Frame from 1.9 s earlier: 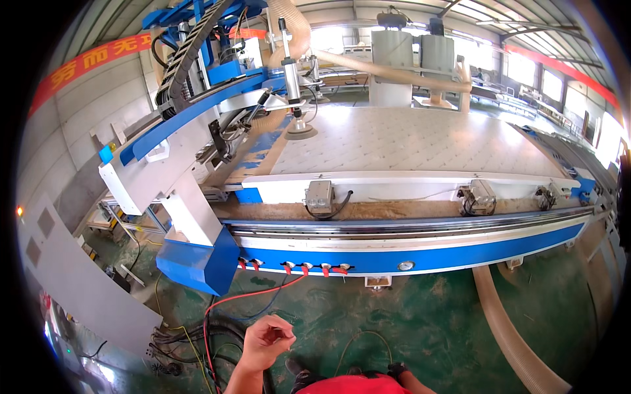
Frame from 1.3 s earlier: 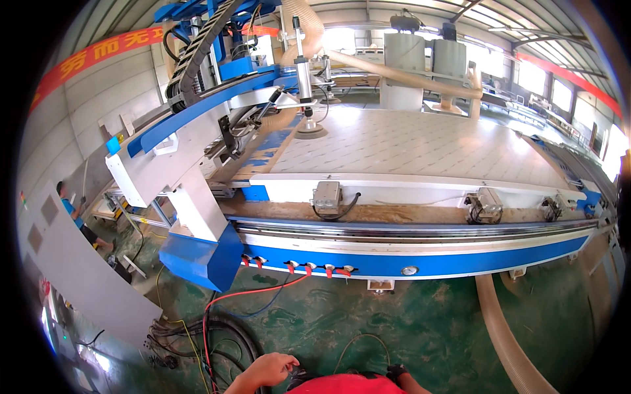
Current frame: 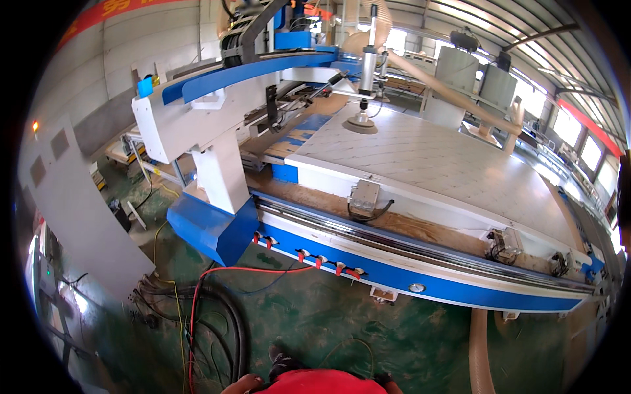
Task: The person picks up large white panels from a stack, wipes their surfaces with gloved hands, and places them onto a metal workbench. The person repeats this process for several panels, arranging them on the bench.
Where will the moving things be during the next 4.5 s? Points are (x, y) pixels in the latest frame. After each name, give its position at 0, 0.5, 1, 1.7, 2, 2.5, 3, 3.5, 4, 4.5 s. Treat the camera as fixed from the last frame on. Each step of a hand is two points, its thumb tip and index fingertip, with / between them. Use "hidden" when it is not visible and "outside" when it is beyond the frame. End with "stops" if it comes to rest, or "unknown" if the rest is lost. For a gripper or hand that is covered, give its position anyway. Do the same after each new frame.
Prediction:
left hand: (261, 380)/(263, 380) (248, 368)/(246, 367) (230, 349)/(233, 348) (233, 357)/(237, 355) (230, 359)/(233, 358) (228, 364)/(231, 362) stops
right hand: (370, 382)/(373, 378) (357, 355)/(360, 357) (347, 338)/(346, 340) (339, 335)/(340, 337) (338, 342)/(338, 345) (330, 339)/(331, 341) stops

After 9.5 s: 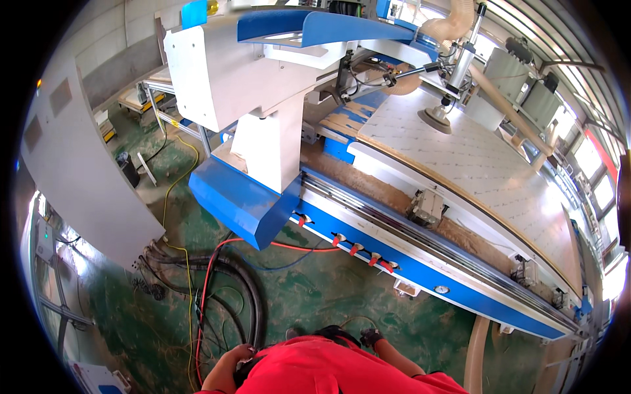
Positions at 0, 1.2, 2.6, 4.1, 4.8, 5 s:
left hand: (256, 355)/(256, 353) (305, 347)/(302, 347) (248, 383)/(250, 385) (126, 241)/(127, 241) (143, 181)/(143, 184) (141, 176)/(142, 180)
right hand: (360, 330)/(361, 334) (385, 333)/(385, 333) (328, 325)/(332, 320) (223, 275)/(226, 282) (171, 149)/(173, 153) (181, 134)/(181, 138)

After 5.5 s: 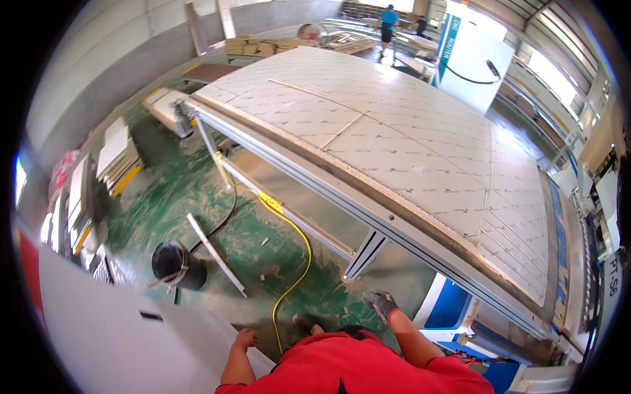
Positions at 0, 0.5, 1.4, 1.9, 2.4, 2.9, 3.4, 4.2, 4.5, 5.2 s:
left hand: (258, 332)/(259, 331) (217, 276)/(219, 278) (171, 218)/(173, 221) (157, 168)/(159, 171) (141, 184)/(142, 187) (157, 124)/(158, 124) (180, 108)/(180, 111) (251, 74)/(252, 75) (269, 60)/(270, 62) (285, 52)/(289, 51)
right hand: (369, 295)/(367, 298) (286, 223)/(283, 222) (195, 127)/(197, 128) (184, 95)/(185, 94) (180, 94)/(180, 94) (182, 94)/(185, 94) (203, 78)/(207, 79) (244, 61)/(246, 63) (265, 56)/(268, 55) (269, 58)/(270, 56)

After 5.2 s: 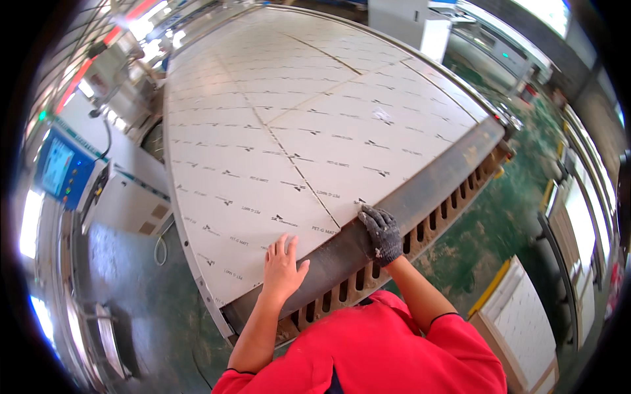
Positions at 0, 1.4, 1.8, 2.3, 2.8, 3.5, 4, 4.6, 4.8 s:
white rectangular panel with label sticker: (373, 130) (373, 130) (373, 130) (384, 134) (389, 136) (405, 166) (400, 176) (392, 183) (401, 175)
left hand: (305, 261)/(294, 239) (356, 222)/(333, 214) (376, 215)/(340, 207) (371, 202)/(335, 200) (349, 192)/(334, 205) (392, 218)/(359, 209) (396, 219)/(356, 199) (396, 215)/(356, 195) (399, 213)/(359, 193)
right hand: (364, 236)/(362, 215) (470, 108)/(472, 103) (461, 119)/(463, 111) (474, 124)/(473, 119) (475, 124)/(475, 119) (450, 124)/(447, 109) (412, 93)/(415, 81) (345, 132)/(342, 114) (348, 132)/(347, 113)

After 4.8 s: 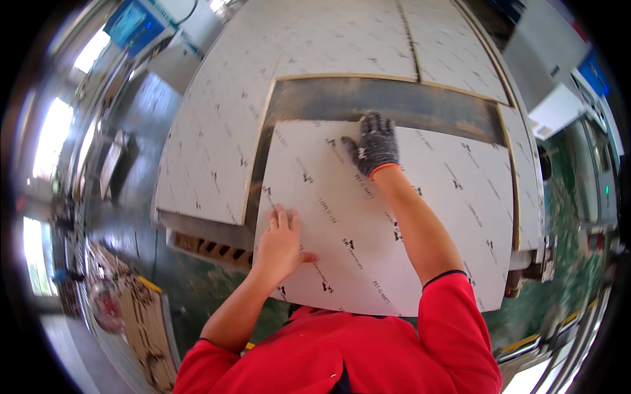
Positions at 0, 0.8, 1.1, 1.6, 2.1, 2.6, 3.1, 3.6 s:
right hand: (347, 138)/(367, 116) (271, 135)/(278, 114) (361, 129)/(371, 111) (483, 146)/(495, 136) (483, 145)/(498, 136) (491, 146)/(506, 139) (490, 151)/(502, 140) (485, 147)/(499, 137)

